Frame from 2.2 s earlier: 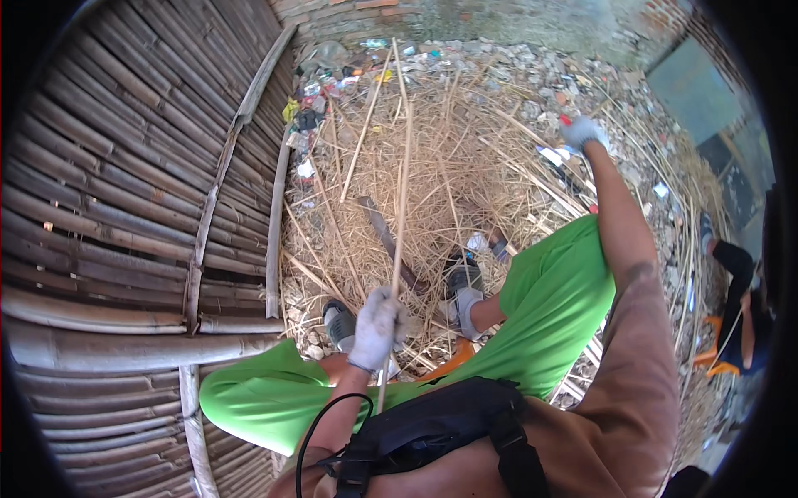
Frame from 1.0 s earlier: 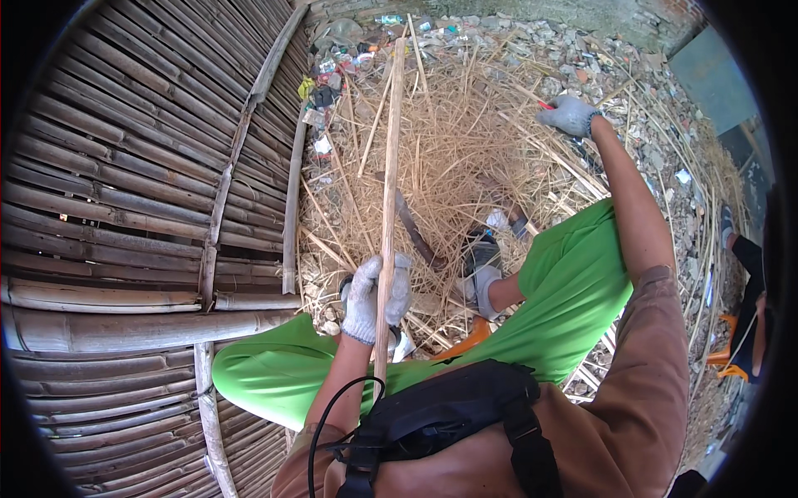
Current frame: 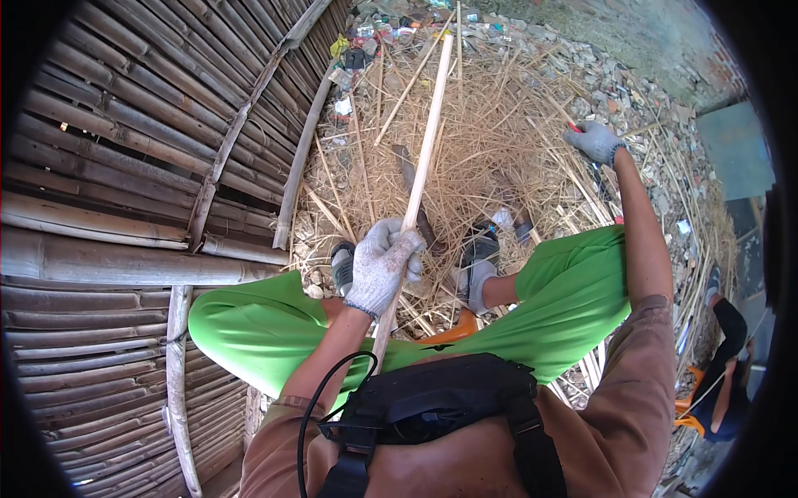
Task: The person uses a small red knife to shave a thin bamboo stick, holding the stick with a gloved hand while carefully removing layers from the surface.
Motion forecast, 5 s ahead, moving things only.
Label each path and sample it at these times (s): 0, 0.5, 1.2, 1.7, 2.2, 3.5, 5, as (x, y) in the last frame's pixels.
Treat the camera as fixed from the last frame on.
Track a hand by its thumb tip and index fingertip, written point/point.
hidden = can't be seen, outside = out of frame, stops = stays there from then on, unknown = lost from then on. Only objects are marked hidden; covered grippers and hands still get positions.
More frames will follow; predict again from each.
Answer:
thin bamboo stick: (415, 199) (416, 197) (428, 210) (450, 197) (495, 204) (425, 182) (446, 188)
small red knife: (574, 127) (487, 177) (434, 229) (479, 162) (572, 74) (578, 119) (471, 162)
left hand: (417, 236)/(412, 229) (407, 237)/(409, 229) (421, 240)/(423, 245) (435, 252)/(433, 244) (461, 278)/(458, 263) (398, 226)/(425, 234) (439, 231)/(435, 230)
right hand: (567, 137)/(579, 142) (479, 179)/(495, 185) (443, 232)/(447, 232) (488, 172)/(491, 173) (589, 88)/(592, 91) (573, 130)/(586, 130) (444, 170)/(458, 191)

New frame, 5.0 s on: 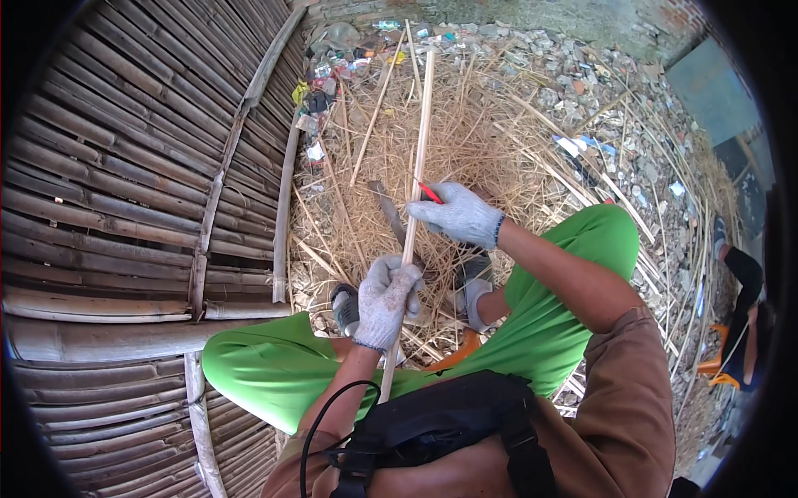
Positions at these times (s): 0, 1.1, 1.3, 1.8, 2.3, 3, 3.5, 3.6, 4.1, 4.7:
thin bamboo stick: (411, 224) (414, 230) (407, 229) (392, 233) (398, 235) (395, 230) (422, 236) (424, 236) (405, 242) (408, 235)
small red knife: (430, 193) (425, 193) (424, 194) (406, 247) (411, 242) (409, 231) (449, 167) (455, 156) (574, 99) (555, 99)
left hand: (412, 268)/(410, 267) (414, 275)/(412, 264) (409, 271)/(411, 269) (395, 266)/(400, 262) (403, 269)/(403, 271) (403, 260)/(401, 258) (422, 282)/(420, 284) (424, 289)/(420, 294) (424, 294)/(422, 293) (397, 278)/(404, 273)
right hand: (404, 209)/(424, 224) (406, 211)/(422, 221) (405, 211)/(423, 221) (409, 255)/(424, 250) (419, 251)/(429, 248) (418, 233)/(426, 230) (461, 170)/(468, 173) (468, 159)/(474, 161) (601, 112)/(609, 110) (544, 108)/(556, 113)

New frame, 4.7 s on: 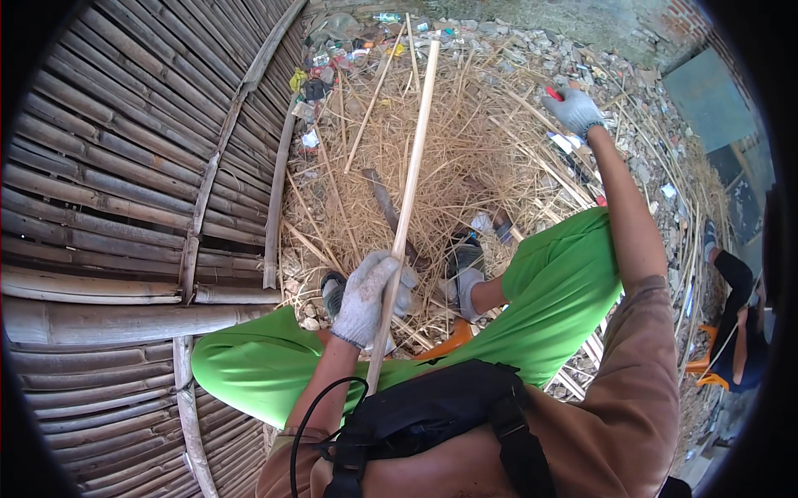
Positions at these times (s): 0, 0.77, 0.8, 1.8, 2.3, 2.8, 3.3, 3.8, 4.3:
thin bamboo stick: (405, 218) (396, 223) (397, 223) (423, 216) (430, 214) (458, 225) (436, 211) (398, 213) (408, 217)
small red knife: (554, 95) (407, 234) (408, 233) (447, 155) (465, 111) (593, 81) (542, 99) (406, 230) (424, 191)
left hand: (394, 261)/(399, 257) (393, 247)/(400, 242) (394, 246)/(400, 240) (410, 250)/(414, 255) (418, 267)/(423, 266) (420, 293)/(426, 296) (416, 264)/(423, 264) (395, 245)/(400, 245) (404, 247)/(409, 252)
right hand: (542, 102)/(554, 108) (418, 237)/(426, 233) (418, 234)/(426, 231) (451, 164)/(456, 166) (478, 117)/(485, 116) (587, 84)/(595, 89) (539, 109)/(550, 115) (416, 232)/(429, 229) (433, 199)/(441, 197)

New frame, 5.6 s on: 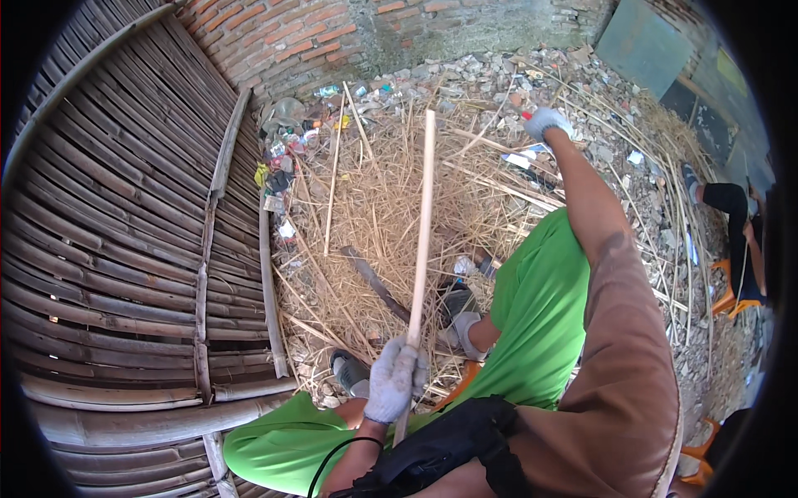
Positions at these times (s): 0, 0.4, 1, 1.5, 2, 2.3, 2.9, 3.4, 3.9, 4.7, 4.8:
thin bamboo stick: (420, 271) (412, 274) (420, 271) (378, 289) (361, 303) (359, 303) (376, 298) (389, 280) (386, 284) (355, 302) (355, 303)
small red knife: (526, 115) (486, 119) (446, 125) (393, 215) (378, 307) (375, 293) (382, 243) (397, 159) (478, 94) (370, 314) (370, 314)
left hand: (407, 349)/(416, 348) (405, 345)/(412, 343) (403, 342)/(421, 335) (380, 332)/(382, 328) (365, 330)/(367, 325) (363, 325)/(364, 320) (382, 334)/(383, 330) (393, 330)/(392, 327) (402, 337)/(397, 336) (352, 328)/(361, 320) (353, 328)/(362, 321)
right hand: (516, 119)/(531, 118) (468, 125)/(485, 139) (422, 123)/(426, 143) (380, 227)/(398, 232) (384, 310)/(394, 304) (380, 298)/(390, 290) (389, 247)/(397, 243) (403, 165)/(412, 159) (479, 101)/(493, 100) (376, 319)/(387, 311) (376, 317)/(387, 309)

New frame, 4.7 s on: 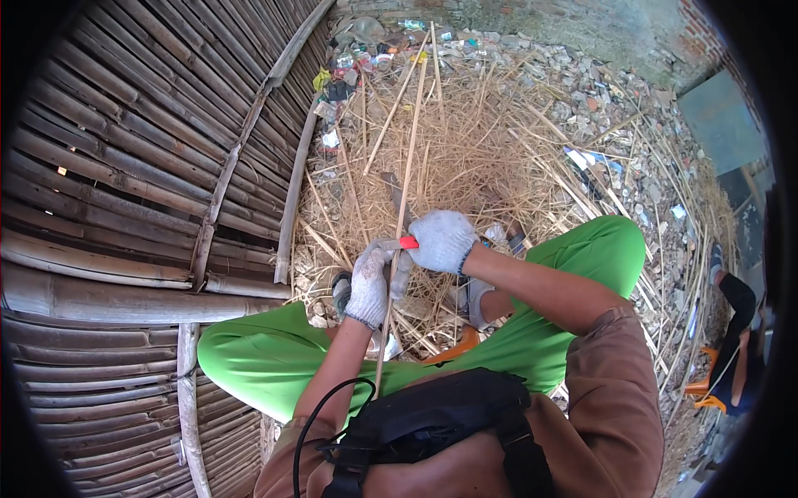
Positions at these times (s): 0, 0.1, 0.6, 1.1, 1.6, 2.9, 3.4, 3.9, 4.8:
thin bamboo stick: (400, 224) (400, 225) (416, 218) (450, 206) (478, 206) (434, 213) (508, 213) (408, 220) (410, 224)
small red knife: (408, 243) (407, 242) (428, 192) (479, 105) (539, 50) (454, 154) (554, 57) (438, 172) (425, 205)
left hand: (387, 249)/(398, 244) (389, 250)/(399, 246) (400, 248)/(418, 249) (422, 259)/(442, 262) (432, 279)/(448, 284) (417, 252)/(426, 252) (456, 290)/(460, 285) (404, 244)/(404, 242) (411, 252)/(410, 254)
right hand: (413, 250)/(426, 245) (413, 247)/(425, 243) (437, 200)/(444, 199) (484, 114)/(492, 114) (542, 57)/(551, 61) (460, 163)/(467, 164) (550, 63)/(557, 66) (440, 175)/(454, 179) (433, 205)/(444, 207)

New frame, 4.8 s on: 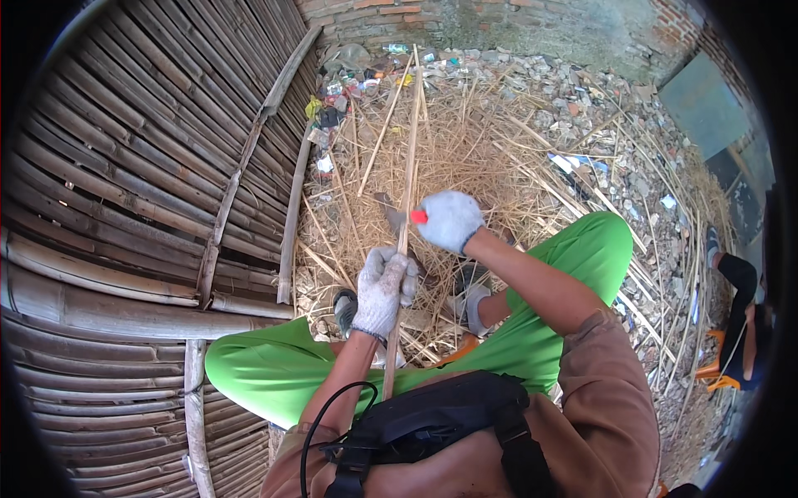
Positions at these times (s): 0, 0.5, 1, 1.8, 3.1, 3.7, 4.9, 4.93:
thin bamboo stick: (404, 233) (417, 229) (408, 227) (440, 221) (425, 227) (399, 232) stops
small red knife: (418, 217) (427, 237) (421, 201) (538, 99) (458, 147) (423, 205) (409, 246) (408, 245)
left hand: (407, 259)/(406, 261) (410, 260)/(411, 259) (406, 264)/(405, 265) (428, 282)/(427, 278) (420, 278)/(426, 277) (386, 260)/(405, 262) (390, 261)/(399, 259) (392, 263)/(398, 259)
right hand: (425, 216)/(436, 218) (431, 239)/(445, 238) (430, 205)/(441, 202) (539, 109)/(549, 109) (439, 147)/(446, 163) (420, 214)/(435, 212) (411, 253)/(422, 249) (411, 252)/(422, 248)

